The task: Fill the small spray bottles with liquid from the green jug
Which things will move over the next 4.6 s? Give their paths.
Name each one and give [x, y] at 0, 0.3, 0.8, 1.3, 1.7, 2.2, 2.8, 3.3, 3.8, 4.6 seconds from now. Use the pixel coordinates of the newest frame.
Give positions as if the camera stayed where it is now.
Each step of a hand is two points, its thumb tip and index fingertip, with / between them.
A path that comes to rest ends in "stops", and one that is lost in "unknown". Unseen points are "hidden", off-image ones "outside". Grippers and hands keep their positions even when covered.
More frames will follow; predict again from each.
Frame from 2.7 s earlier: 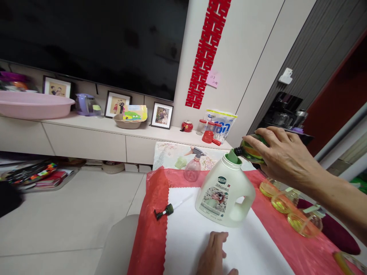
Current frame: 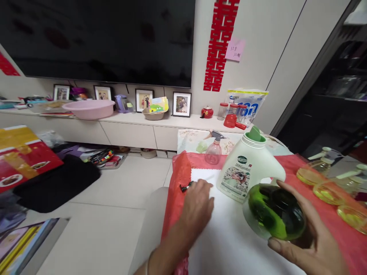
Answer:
dark green pump bottle: [274, 212] [263, 220] [253, 215] [248, 219] [242, 224] [244, 222] [238, 215] [232, 213] [233, 207] [245, 215]
black pump head with tube: [185, 187] [194, 185] [198, 193] [221, 203] [229, 206] [231, 195] [219, 184] [208, 177] [205, 177] [220, 176]
left hand: [208, 199]/[214, 190] [189, 189]/[194, 184] [195, 198]/[199, 190] [207, 198]/[218, 195] [220, 204]/[234, 204] [237, 207]/[229, 188] [219, 187]/[223, 186] [209, 176]/[213, 178] [206, 176]/[210, 177] [218, 181]/[226, 178]
right hand: [267, 230]/[278, 186] [263, 238]/[264, 193] [249, 226]/[253, 194] [247, 234]/[247, 199] [240, 241]/[239, 199] [232, 239]/[240, 197] [236, 232]/[240, 196] [240, 232]/[248, 194] [244, 227]/[247, 189] [273, 215]/[242, 191]

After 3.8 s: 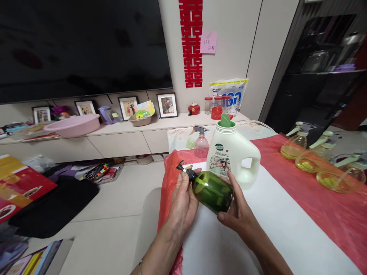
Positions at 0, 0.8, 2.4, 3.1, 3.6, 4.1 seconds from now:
dark green pump bottle: [213, 192] [220, 196] [193, 158] [199, 158] stops
black pump head with tube: [185, 170] [189, 165] [188, 145] [200, 143] stops
pale green detergent jug: [231, 154] [231, 154] [231, 154] [230, 159] [250, 173] [264, 192]
left hand: [187, 168]/[192, 169] [190, 170]/[199, 166] [199, 163]/[191, 150] [205, 167]/[191, 153] [199, 170]/[189, 157] [228, 188]/[231, 182]
right hand: [222, 207]/[229, 173] [247, 191]/[225, 176] [250, 191]/[240, 182] [251, 168]/[258, 154] [272, 174]/[273, 171] [293, 199]/[286, 183]

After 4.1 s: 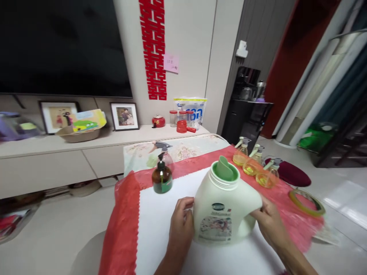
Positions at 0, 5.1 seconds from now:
pale green detergent jug: [224, 208] [217, 218]
yellow spray bottle: [267, 177] [292, 193]
grey and green spray head: [274, 163] [165, 207]
left hand: [193, 210]/[195, 202] [170, 211]/[171, 206]
right hand: [244, 209]/[239, 193] [278, 211]/[284, 160]

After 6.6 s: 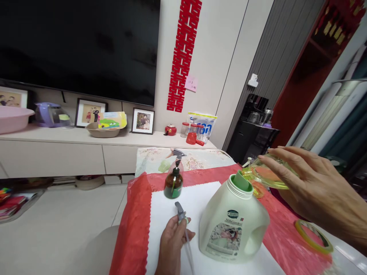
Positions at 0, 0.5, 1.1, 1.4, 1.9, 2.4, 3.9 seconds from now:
yellow spray bottle: [268, 173] [268, 169] [271, 164] [272, 161] [252, 235] outside [201, 270]
grey and green spray head: [181, 213] [180, 213] [181, 214] [180, 214] [176, 214] [171, 210] [182, 211]
left hand: [187, 217]/[184, 216] [187, 217]/[185, 216] [187, 218]/[185, 216] [187, 218]/[184, 217] [179, 213]/[179, 212] [172, 209]/[172, 207] [182, 224]/[189, 217]

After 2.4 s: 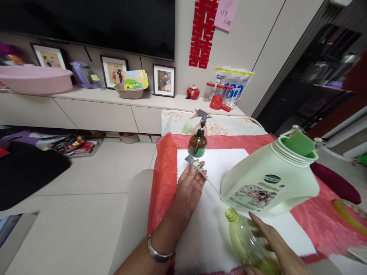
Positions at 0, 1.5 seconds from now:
yellow spray bottle: [251, 244] [225, 215]
grey and green spray head: [196, 165] [208, 167]
left hand: [197, 164]/[196, 163] [208, 177]/[216, 173]
right hand: [250, 255]/[255, 213] [223, 218]/[233, 192]

